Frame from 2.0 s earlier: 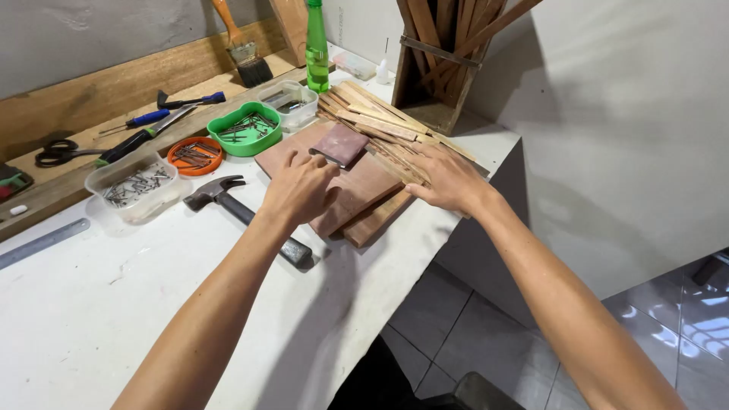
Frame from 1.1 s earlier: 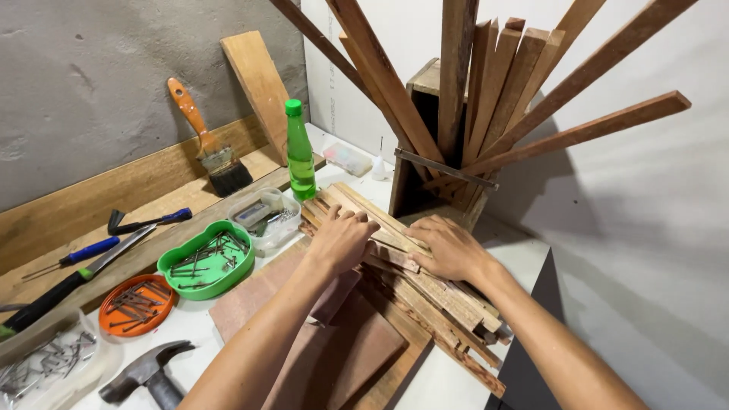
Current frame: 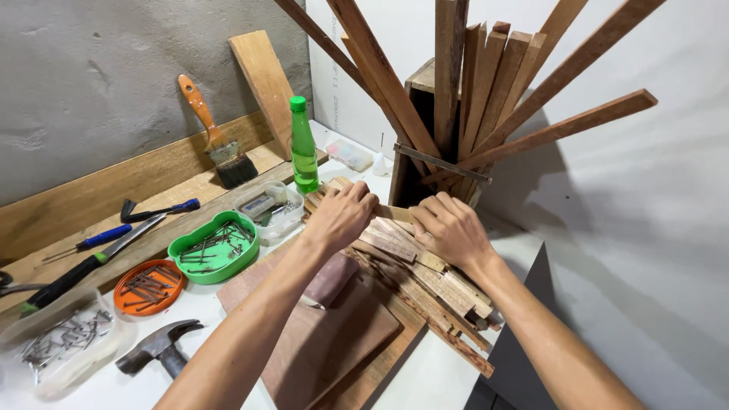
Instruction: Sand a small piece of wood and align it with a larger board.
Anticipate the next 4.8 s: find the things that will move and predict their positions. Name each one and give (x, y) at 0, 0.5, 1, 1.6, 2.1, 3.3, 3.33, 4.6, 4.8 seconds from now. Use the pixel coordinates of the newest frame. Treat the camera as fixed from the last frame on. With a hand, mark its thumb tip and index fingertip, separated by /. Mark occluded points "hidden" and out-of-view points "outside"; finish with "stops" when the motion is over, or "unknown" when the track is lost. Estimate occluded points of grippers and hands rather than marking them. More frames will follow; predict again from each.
short thin wooden strip: (393, 213) (397, 246) (305, 277) outside outside hidden hidden outside outside
left hand: (374, 214)/(371, 202) (369, 255)/(358, 250) (260, 303)/(262, 271) outside outside unknown
right hand: (417, 218)/(417, 211) (429, 256)/(441, 248) (345, 290)/(349, 269) (101, 403)/(91, 378) outside unknown

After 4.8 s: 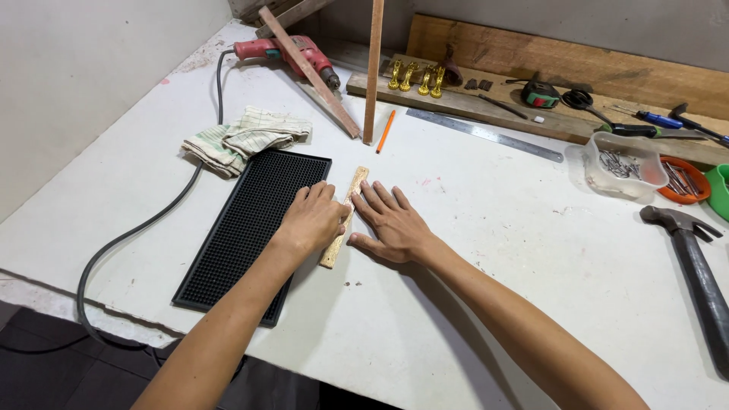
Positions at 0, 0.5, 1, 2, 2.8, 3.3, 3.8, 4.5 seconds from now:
folded purple sandpaper: outside outside outside outside outside outside outside (620, 199)
left hand: (343, 232)/(344, 215) (344, 233)/(343, 210) (403, 211)/(413, 170) outside outside outside outside (613, 207)/(610, 195)
right hand: (350, 239)/(353, 193) (350, 240)/(353, 195) (433, 223)/(439, 169) outside outside outside outside (652, 227)/(665, 194)

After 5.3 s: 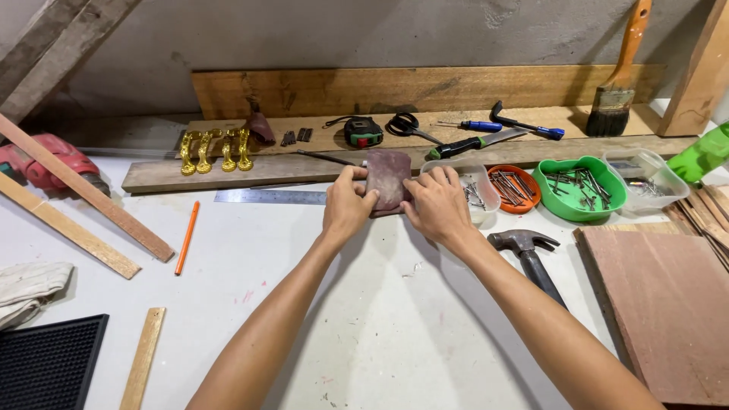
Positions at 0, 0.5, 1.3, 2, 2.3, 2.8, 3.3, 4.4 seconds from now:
reddish-brown wooden board: (672, 307) (672, 307) (672, 307) (677, 314) outside outside outside (456, 284)
left hand: (377, 192)/(364, 175) (418, 211)/(414, 196) (677, 330)/(667, 285) (684, 329)/(627, 260) outside/(687, 213) (725, 305)/(659, 264) (724, 388)/outside (402, 299)/(398, 306)
right hand: (403, 205)/(408, 181) (461, 242)/(468, 189) (722, 342)/outside outside outside outside outside (535, 268)/(536, 265)

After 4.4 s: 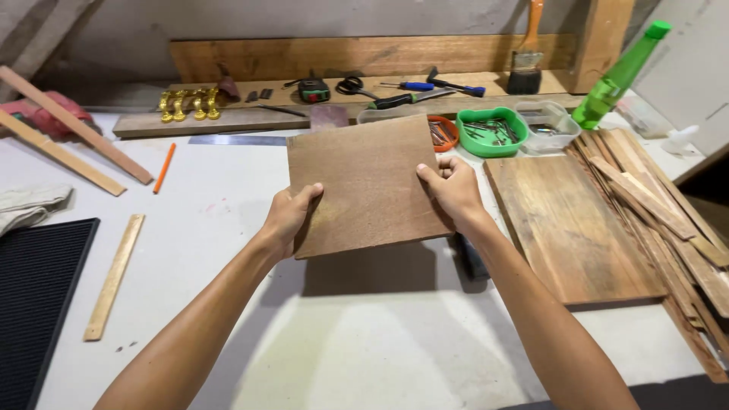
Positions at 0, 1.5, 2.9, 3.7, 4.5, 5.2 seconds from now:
short thin wooden strip: (115, 276) (115, 276) (115, 276) (128, 272) (219, 197) (316, 203)
reddish-brown wooden board: (367, 186) (325, 220) stops
left hand: (319, 187)/(323, 201) (265, 229)/(284, 214) (142, 242)/(142, 227) (112, 267)/(109, 264) (211, 215)/(208, 207) (293, 214)/(292, 206)
right hand: (420, 167)/(426, 170) (381, 219)/(371, 204) (222, 228)/(206, 210) (153, 239)/(128, 237) (260, 189)/(227, 183) (345, 211)/(340, 205)

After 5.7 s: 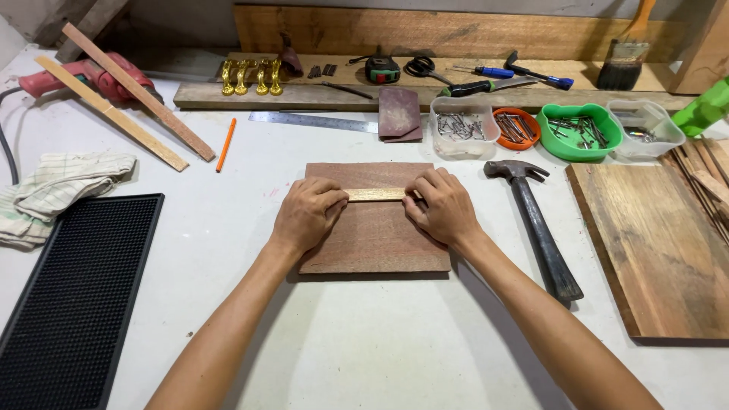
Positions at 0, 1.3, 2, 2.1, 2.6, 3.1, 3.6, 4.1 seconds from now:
green and black tape measure: (382, 71) (382, 71) (382, 71) (382, 71) (386, 68) (386, 70) (385, 49) (394, 97)
left hand: (346, 202)/(343, 199) (262, 236)/(248, 244) (342, 140)/(337, 133) (354, 123)/(349, 117) (379, 71)/(376, 44) (385, 68)/(383, 47) (391, 41)/(377, 25) (409, 112)/(400, 64)
right hand: (406, 199)/(413, 194) (290, 221)/(300, 212) (383, 139)/(394, 127) (392, 121)/(395, 107) (397, 71)/(397, 53) (398, 68)/(395, 56) (397, 49)/(401, 27) (421, 95)/(416, 78)

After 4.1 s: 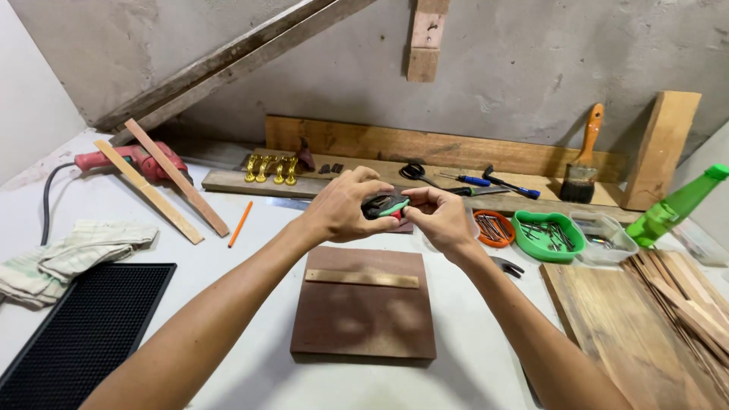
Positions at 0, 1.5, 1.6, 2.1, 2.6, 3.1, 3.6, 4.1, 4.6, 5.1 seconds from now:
green and black tape measure: (385, 206) (310, 280) (316, 278) (345, 273) (352, 270) (352, 270) (334, 265) (337, 262) (336, 260) (341, 264)
left hand: (394, 225)/(390, 188) (326, 287)/(341, 277) (332, 284)/(344, 278) (363, 276)/(361, 276) (369, 266)/(364, 276) (369, 270)/(365, 273) (354, 268)/(349, 267) (359, 271)/(347, 269) (359, 277)/(349, 253) (356, 290)/(343, 263)
right hand: (406, 210)/(403, 196) (392, 278)/(392, 276) (395, 279)/(395, 278) (410, 280)/(410, 281) (408, 279)/(409, 280) (402, 280)/(410, 276) (404, 281)/(412, 279) (405, 281)/(413, 280) (399, 283)/(405, 281) (399, 297)/(408, 280)

